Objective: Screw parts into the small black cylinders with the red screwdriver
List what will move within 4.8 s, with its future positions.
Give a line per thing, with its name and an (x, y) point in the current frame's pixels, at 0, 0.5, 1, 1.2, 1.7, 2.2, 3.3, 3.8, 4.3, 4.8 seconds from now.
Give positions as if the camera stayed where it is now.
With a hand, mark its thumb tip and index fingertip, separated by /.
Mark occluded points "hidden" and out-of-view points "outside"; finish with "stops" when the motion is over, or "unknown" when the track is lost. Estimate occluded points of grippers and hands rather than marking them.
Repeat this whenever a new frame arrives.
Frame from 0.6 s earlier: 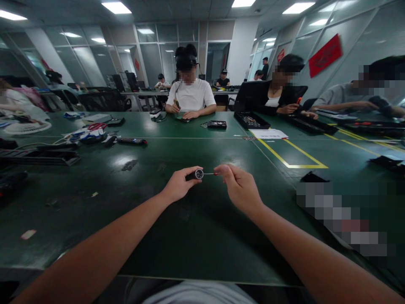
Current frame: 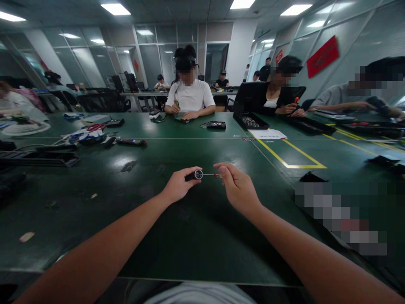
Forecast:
right hand: (221, 168)/(214, 168) (220, 168)/(214, 169) (221, 168)/(215, 169) (220, 170)/(217, 167) (220, 171)/(216, 168) (218, 172)/(213, 171) (229, 160)/(225, 165) (226, 163)/(222, 166) (227, 165)/(219, 169) (224, 165)/(216, 169)

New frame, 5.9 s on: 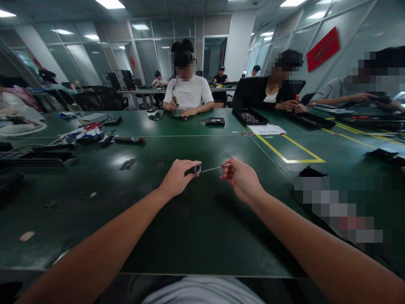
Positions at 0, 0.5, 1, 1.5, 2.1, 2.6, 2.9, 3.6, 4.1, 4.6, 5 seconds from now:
small red screwdriver: (221, 166) (220, 165) (217, 167) (212, 166) (216, 167) (215, 165) (216, 164) (218, 168) (215, 167) (221, 164) (219, 164)
right hand: (229, 156)/(225, 163) (228, 156)/(224, 161) (225, 160)/(220, 162) (222, 164)/(216, 163) (222, 162)/(219, 166) (225, 159)/(218, 163) (224, 160)/(220, 160) (226, 160)/(220, 159) (221, 162)/(218, 159) (230, 155)/(227, 161) (227, 157)/(222, 160)

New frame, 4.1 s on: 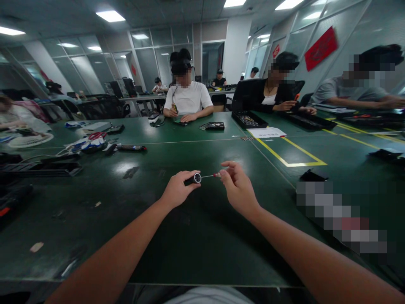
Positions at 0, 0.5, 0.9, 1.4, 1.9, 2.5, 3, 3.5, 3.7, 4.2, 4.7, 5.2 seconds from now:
right hand: (221, 170)/(218, 167) (230, 162)/(227, 168) (226, 164)/(222, 168) (226, 165)/(218, 171) (222, 168)/(214, 175) (219, 171)/(214, 172) (219, 171)/(215, 171) (218, 172)/(215, 171) (220, 169)/(215, 174) (221, 169)/(214, 174) (220, 168)/(216, 172) (226, 163)/(223, 169)

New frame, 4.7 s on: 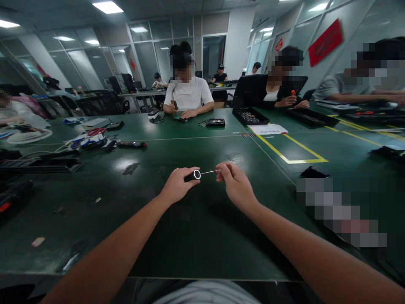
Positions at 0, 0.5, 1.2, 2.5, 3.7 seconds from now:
small black cylinder with silver rim: (194, 176) (193, 175) (195, 176) (197, 178) (206, 188)
left hand: (198, 181)/(201, 169) (197, 180)/(200, 168) (198, 182)/(201, 170) (200, 184)/(202, 172) (212, 193)/(211, 186)
right hand: (221, 164)/(217, 168) (227, 159)/(224, 165) (226, 163)/(223, 169) stops

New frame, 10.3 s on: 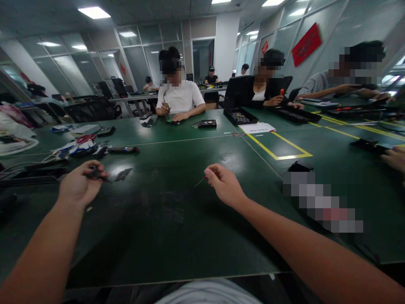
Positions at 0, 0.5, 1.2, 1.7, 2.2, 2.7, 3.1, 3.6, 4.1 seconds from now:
small black cylinder with silver rim: (95, 172) (182, 174) (187, 179) stops
left hand: (97, 171)/(95, 166) (182, 173)/(187, 170) (191, 184)/(194, 174) (193, 184)/(196, 172) (193, 184)/(195, 172) stops
right hand: (206, 170)/(205, 175) (205, 170)/(205, 176) (212, 166)/(209, 169) (209, 170)/(207, 171) (207, 175)/(203, 175) (208, 170)/(208, 171) (209, 171)/(204, 167) stops

